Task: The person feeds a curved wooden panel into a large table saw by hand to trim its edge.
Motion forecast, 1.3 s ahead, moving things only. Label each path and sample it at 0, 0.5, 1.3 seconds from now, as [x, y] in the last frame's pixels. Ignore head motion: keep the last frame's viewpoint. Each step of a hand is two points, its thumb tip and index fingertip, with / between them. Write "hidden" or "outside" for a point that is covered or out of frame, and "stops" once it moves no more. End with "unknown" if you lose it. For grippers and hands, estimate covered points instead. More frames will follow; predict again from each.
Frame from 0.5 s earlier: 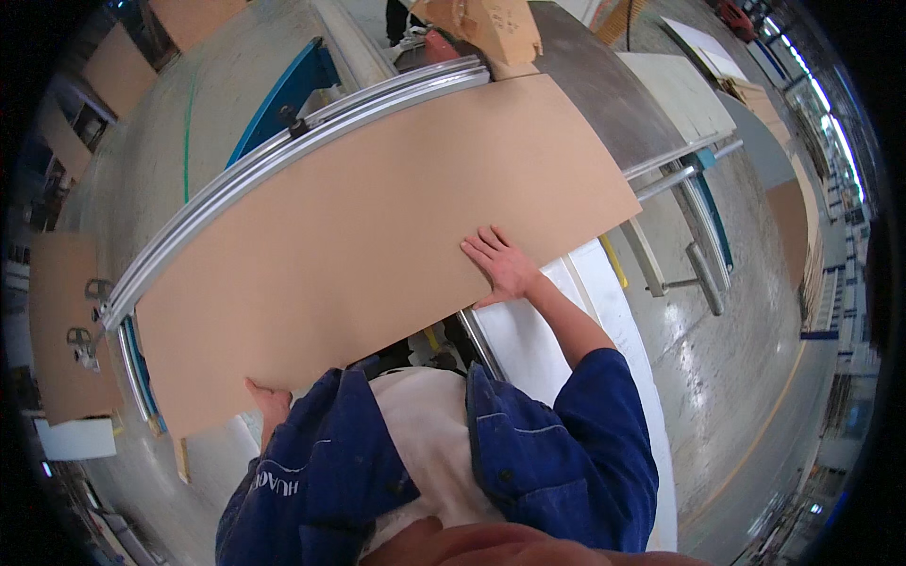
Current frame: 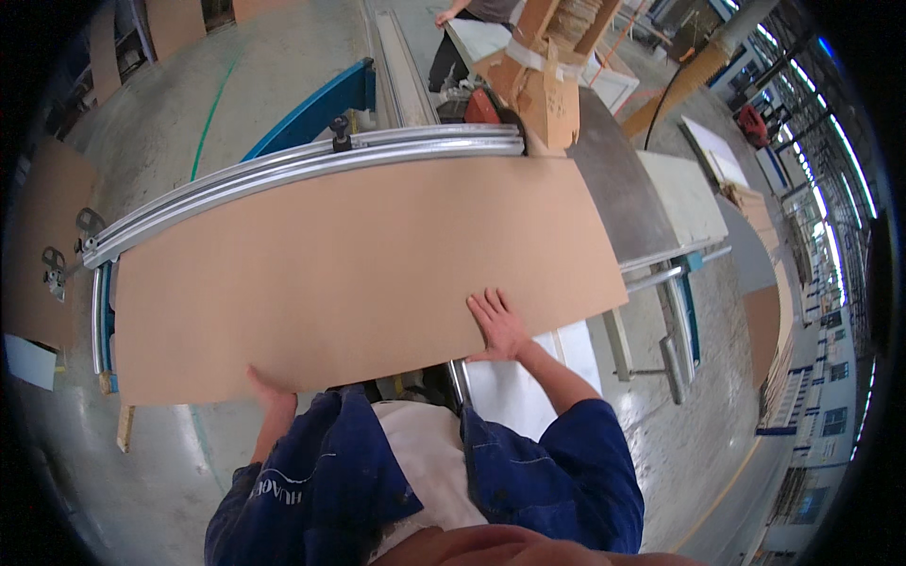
large tan wooden panel: [361, 269] [329, 274] [414, 317]
left hand: [248, 366]/[264, 351] [225, 364]/[235, 352] [115, 355]/[116, 345]
right hand: [468, 360]/[472, 298] [474, 362]/[480, 306] [530, 380]/[512, 349]

